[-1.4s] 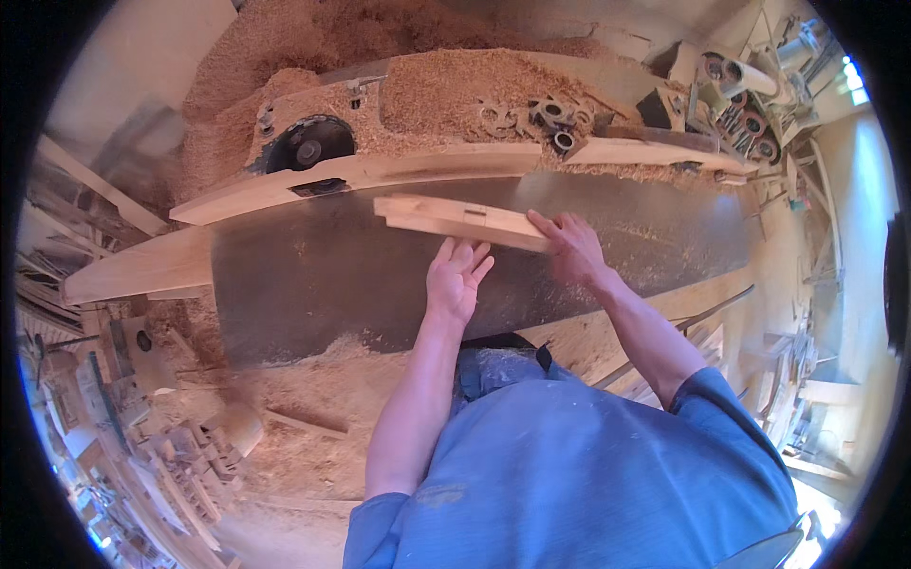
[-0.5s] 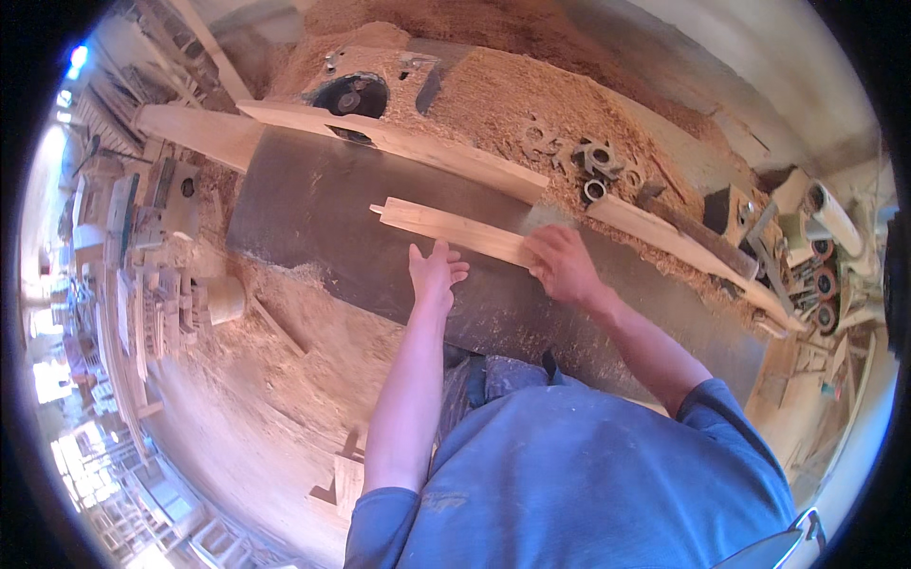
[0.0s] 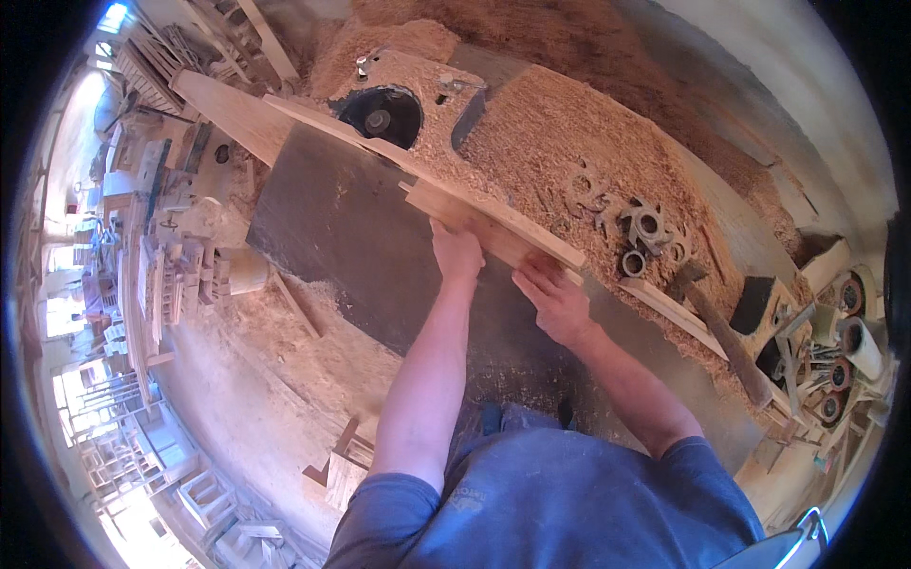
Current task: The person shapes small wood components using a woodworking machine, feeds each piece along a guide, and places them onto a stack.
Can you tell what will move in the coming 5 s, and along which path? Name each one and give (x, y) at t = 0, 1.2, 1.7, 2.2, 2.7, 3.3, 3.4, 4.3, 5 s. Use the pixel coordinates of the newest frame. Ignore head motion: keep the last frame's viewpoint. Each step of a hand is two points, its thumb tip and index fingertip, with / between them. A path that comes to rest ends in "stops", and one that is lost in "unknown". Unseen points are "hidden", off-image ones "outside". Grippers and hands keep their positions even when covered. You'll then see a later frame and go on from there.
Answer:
slotted wooden rail with tenons: (484, 233) (468, 317) (472, 330) (470, 330) (468, 329) (461, 324) (463, 324) (490, 239) (460, 223)
left hand: (466, 227)/(440, 212) (420, 267)/(440, 259) (454, 306)/(460, 291) (441, 314)/(461, 309) (457, 323)/(458, 308) (415, 316)/(434, 297) (398, 309)/(418, 293) (472, 223)/(452, 218) (441, 205)/(422, 199)
right hand: (540, 297)/(522, 275) (524, 364)/(497, 339) (516, 371)/(493, 347) (512, 369)/(495, 345) (517, 366)/(496, 346) (515, 363)/(497, 337) (518, 361)/(503, 327) (543, 299)/(528, 280) (504, 273)/(491, 259)

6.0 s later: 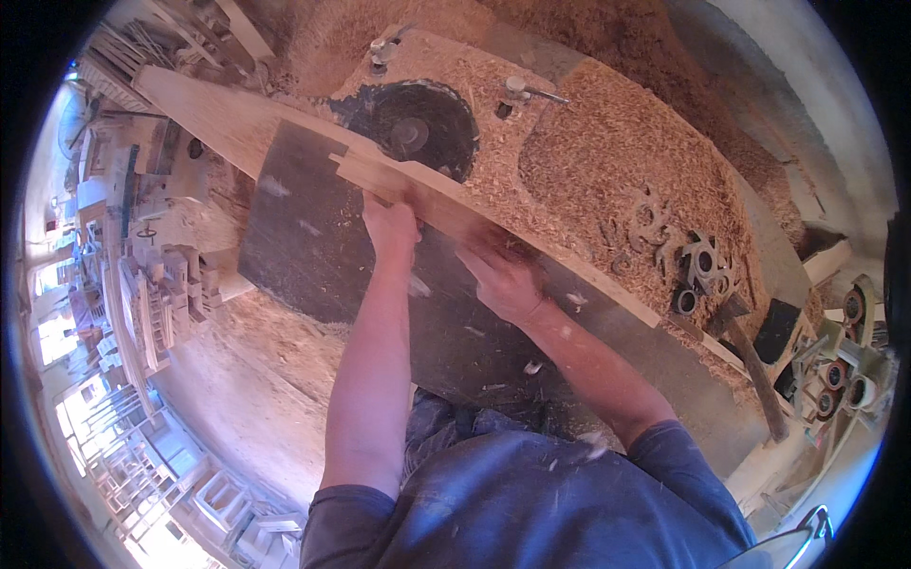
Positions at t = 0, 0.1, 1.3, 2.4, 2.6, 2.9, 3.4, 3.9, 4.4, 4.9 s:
slotted wooden rail with tenons: (430, 208) (423, 205) (330, 151) (658, 404) (705, 420) (709, 423) hidden hidden hidden hidden
slotted wooden rail with tenons: hidden hidden hidden hidden hidden hidden hidden (466, 540) (466, 514) (455, 527)
left hand: (403, 186)/(394, 179) (399, 185)/(387, 178) (312, 132)/(307, 140) (529, 434)/(530, 389) (534, 420)/(527, 375) (498, 402)/(487, 365) (429, 446)/(406, 432) (495, 523)/(480, 522) (460, 502)/(455, 523) (456, 536)/(435, 524)
right hand: (477, 268)/(464, 251) (471, 264)/(458, 248) (362, 199)/(345, 183) (641, 440)/(652, 425) (682, 456)/(700, 442) (679, 464)/(698, 448) (699, 443)/(717, 425) (624, 376)/(599, 364) (582, 408)/(562, 406) (509, 493)/(498, 480)

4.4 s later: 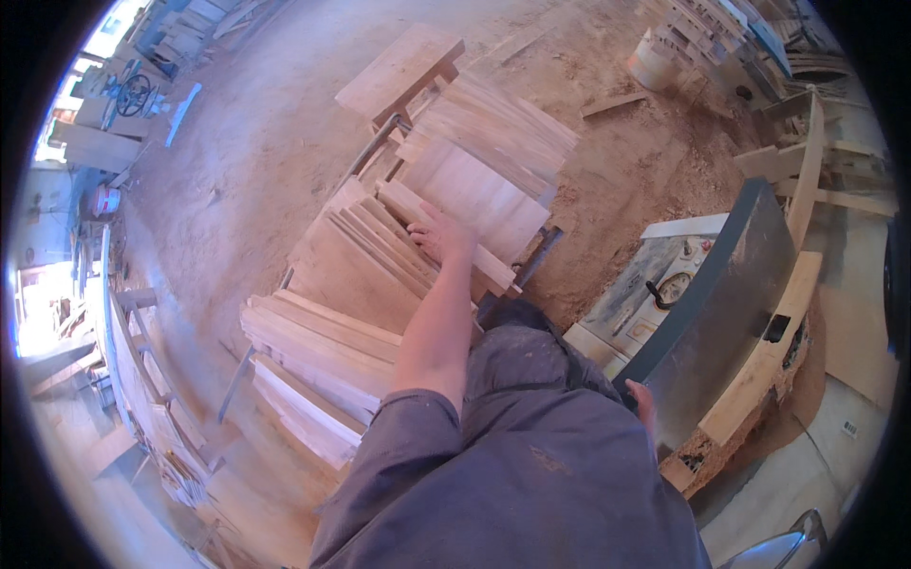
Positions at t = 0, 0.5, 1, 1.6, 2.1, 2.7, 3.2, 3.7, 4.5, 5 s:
slotted wooden rail with tenons: (446, 233) (505, 236) (642, 259) (714, 304) (737, 340) (727, 359) (729, 372) (736, 361) (751, 334) (764, 317)
left hand: (461, 229)/(412, 207) (480, 231)/(481, 195) (627, 252)/(641, 201) (707, 264)/(705, 282) (742, 327)/(725, 309) (727, 355)/(724, 324) (727, 363)/(728, 334) (737, 348)/(732, 332) (750, 316)/(749, 308) (768, 301)/(766, 295)
right hand: (622, 400)/(623, 382) (610, 343)/(611, 327) (640, 355)/(608, 316) (681, 391)/(672, 343) (681, 389)/(709, 382) (678, 401)/(697, 391) (687, 404)/(703, 394) (704, 386)/(716, 379) (720, 359)/(735, 351) (738, 332)/(752, 327)

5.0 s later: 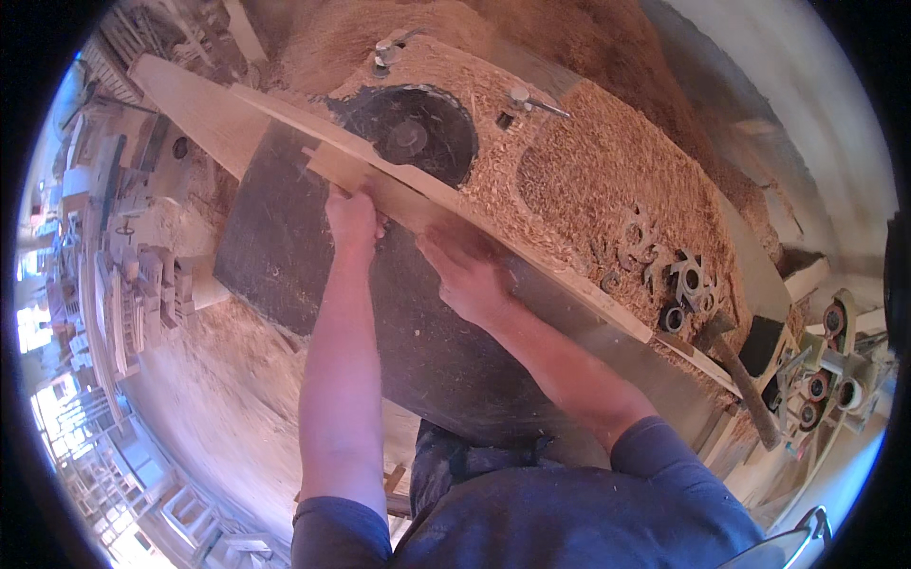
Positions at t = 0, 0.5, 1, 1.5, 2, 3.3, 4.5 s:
slotted wooden rail with tenons: (397, 202) (349, 181) (309, 151) (351, 244) (616, 436) hidden hidden
left hand: (369, 180)/(362, 177) (320, 158)/(321, 152) (279, 135)/(284, 140) (311, 321)/(287, 307) (484, 419)/(463, 390) (440, 544)/(434, 541) outside
right hand: (444, 267)/(424, 240) (377, 231)/(370, 211) (312, 196)/(310, 174) (358, 289)/(357, 266) (620, 470)/(640, 449) (636, 377)/(636, 350) (472, 515)/(460, 499)

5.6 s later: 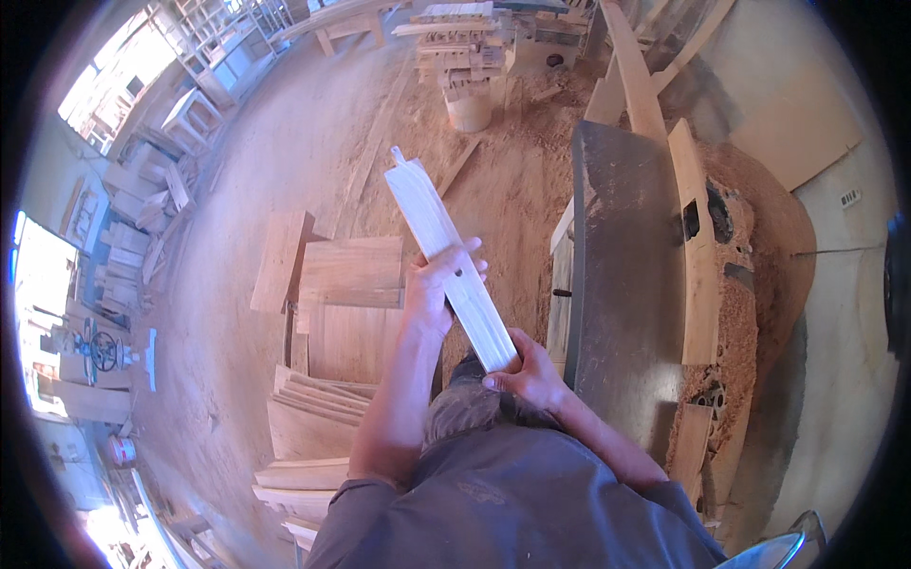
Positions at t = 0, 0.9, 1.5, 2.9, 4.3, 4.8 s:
slotted wooden rail with tenons: (453, 266) (590, 251) (600, 289) (569, 228) (674, 301) (680, 288)
left hand: (453, 250)/(460, 238) (562, 195)/(583, 206) (550, 234)/(549, 244) (493, 175)/(528, 174) (669, 282)/(656, 262) (676, 268)/(671, 260)
right hand: (482, 383)/(489, 336) (600, 318)/(588, 308) (644, 333)/(646, 296) (600, 299)/(604, 267) (657, 353)/(666, 335) (658, 333)/(665, 319)

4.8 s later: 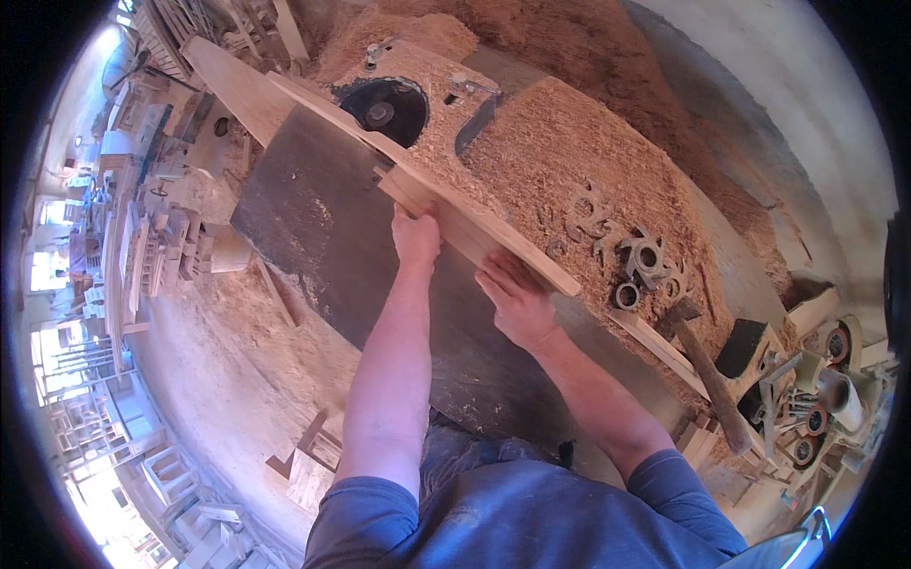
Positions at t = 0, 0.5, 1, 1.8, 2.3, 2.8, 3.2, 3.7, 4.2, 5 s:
slotted wooden rail with tenons: (455, 228) (440, 214) (413, 197) (360, 161) (339, 143) (298, 125) (323, 233) (567, 446) (682, 451) hidden
left hand: (432, 203)/(422, 198) (417, 195)/(395, 193) (389, 172)/(382, 167) (340, 140)/(335, 135) (318, 122)/(314, 121) (272, 193)/(252, 194) (332, 308)/(320, 296) (545, 418)/(549, 399) (536, 435)/(524, 395) (393, 533)/(386, 528)
right hand: (495, 293)/(483, 277) (483, 277)/(469, 263) (456, 264)/(440, 241) (384, 215)/(375, 194) (352, 184)/(345, 171) (311, 167)/(299, 150) (343, 272)/(344, 247) (564, 476)/(591, 441) (651, 487)/(679, 475) (506, 419)/(465, 409)

